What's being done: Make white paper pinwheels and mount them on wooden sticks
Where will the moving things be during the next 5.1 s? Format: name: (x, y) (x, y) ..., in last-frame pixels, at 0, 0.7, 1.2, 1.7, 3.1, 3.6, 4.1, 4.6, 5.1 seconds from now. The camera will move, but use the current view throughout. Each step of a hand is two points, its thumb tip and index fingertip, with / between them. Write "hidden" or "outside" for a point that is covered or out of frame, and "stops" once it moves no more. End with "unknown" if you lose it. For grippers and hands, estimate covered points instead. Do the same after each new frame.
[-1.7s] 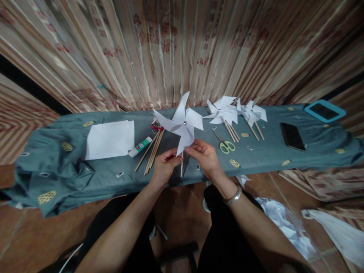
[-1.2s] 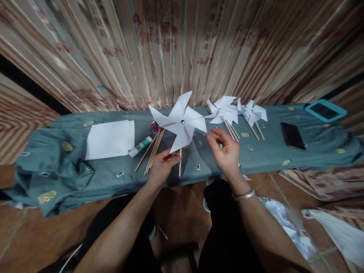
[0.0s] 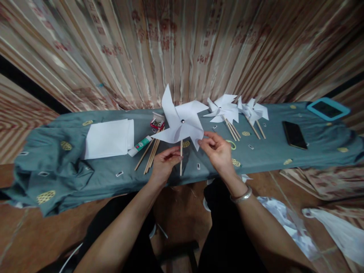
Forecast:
white paper pinwheel on a wooden stick: (183, 124) (184, 124) (183, 124) (187, 126) (184, 124) (183, 122) (176, 116) (204, 102) (211, 107)
left hand: (185, 157)/(180, 149) (185, 158)/(181, 149) (185, 158)/(181, 151) (187, 160)/(183, 156) (185, 157)/(181, 149) (185, 155)/(182, 148) (185, 147)/(180, 142) (184, 147)/(179, 141) (181, 147)/(178, 142)
right hand: (198, 141)/(200, 135) (182, 149)/(185, 146) (214, 131)/(217, 127) (210, 134)/(213, 129) (186, 150)/(189, 145) (184, 151)/(185, 147) (179, 161)/(179, 162) (206, 139)/(208, 143) (221, 133)/(223, 137)

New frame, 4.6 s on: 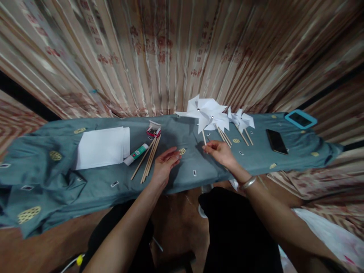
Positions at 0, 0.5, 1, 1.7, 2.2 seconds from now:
white paper pinwheel on a wooden stick: (199, 113) (206, 116) (203, 117) (200, 119) (200, 119)
thin wooden stick: (143, 159) (143, 159) (143, 159) (148, 150) (147, 156)
left hand: (182, 155)/(177, 149) (179, 156)/(175, 150) (180, 157)/(176, 152) (144, 158)/(148, 156) (139, 171)/(141, 167)
right hand: (202, 147)/(203, 150) (215, 141)/(216, 144) (215, 141)/(217, 142) (182, 157)/(180, 158) (177, 161)/(176, 163)

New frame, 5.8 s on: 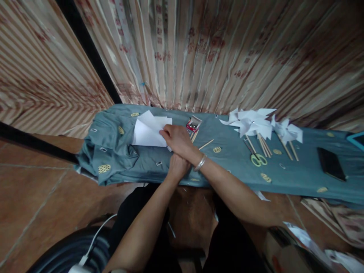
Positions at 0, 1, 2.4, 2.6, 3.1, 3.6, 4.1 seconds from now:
square white paper sheet: (154, 125) (217, 156) (215, 153) (216, 156) (220, 160) stops
thin wooden stick: hidden (195, 141) (190, 147) stops
right hand: (161, 132)/(164, 137) (228, 172)/(221, 168) (234, 168)/(227, 166) (236, 170)/(228, 167) (238, 174)/(231, 165) (237, 176)/(232, 171) (239, 175)/(235, 175)

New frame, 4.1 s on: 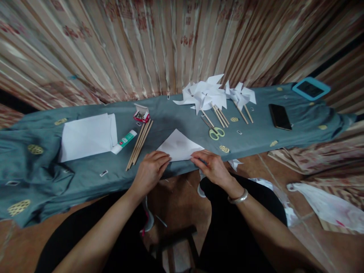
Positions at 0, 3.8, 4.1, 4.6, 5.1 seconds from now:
left hand: (170, 162)/(172, 159) (181, 271)/(192, 247) (186, 192)/(191, 170) (176, 171)/(171, 189) (165, 164)/(170, 153)
right hand: (192, 160)/(190, 160) (195, 155)/(195, 154) (195, 154)/(194, 155) (195, 155)/(193, 155) (194, 161)/(191, 154)

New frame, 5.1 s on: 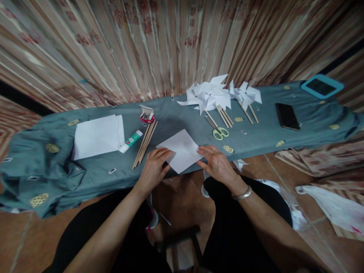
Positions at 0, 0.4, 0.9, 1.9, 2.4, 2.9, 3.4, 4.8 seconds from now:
left hand: (170, 163)/(174, 153) (176, 159)/(179, 156) (167, 153)/(166, 143) (182, 175)/(185, 157) (183, 176)/(186, 159) (184, 176)/(186, 159) (183, 176)/(185, 158) (180, 174)/(183, 156)
right hand: (198, 160)/(194, 153) (192, 158)/(189, 155) (190, 144)/(190, 143) (190, 140)/(190, 135) stops

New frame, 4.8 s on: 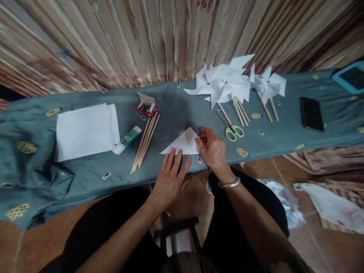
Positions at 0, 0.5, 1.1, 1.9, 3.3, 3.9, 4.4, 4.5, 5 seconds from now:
left hand: (185, 178)/(190, 159) (173, 174)/(171, 152) (181, 173)/(182, 155) (180, 171)/(182, 154) (180, 171)/(181, 154) (171, 172)/(173, 156) (173, 170)/(169, 152) (176, 166)/(172, 148) (177, 157)/(172, 139)
right hand: (198, 138)/(199, 129) (197, 138)/(199, 130) (197, 138)/(199, 129) (184, 150)/(185, 134) (199, 161)/(191, 147) (210, 165)/(205, 154) (209, 154)/(214, 139) (201, 153)/(208, 139) (207, 148)/(205, 147)

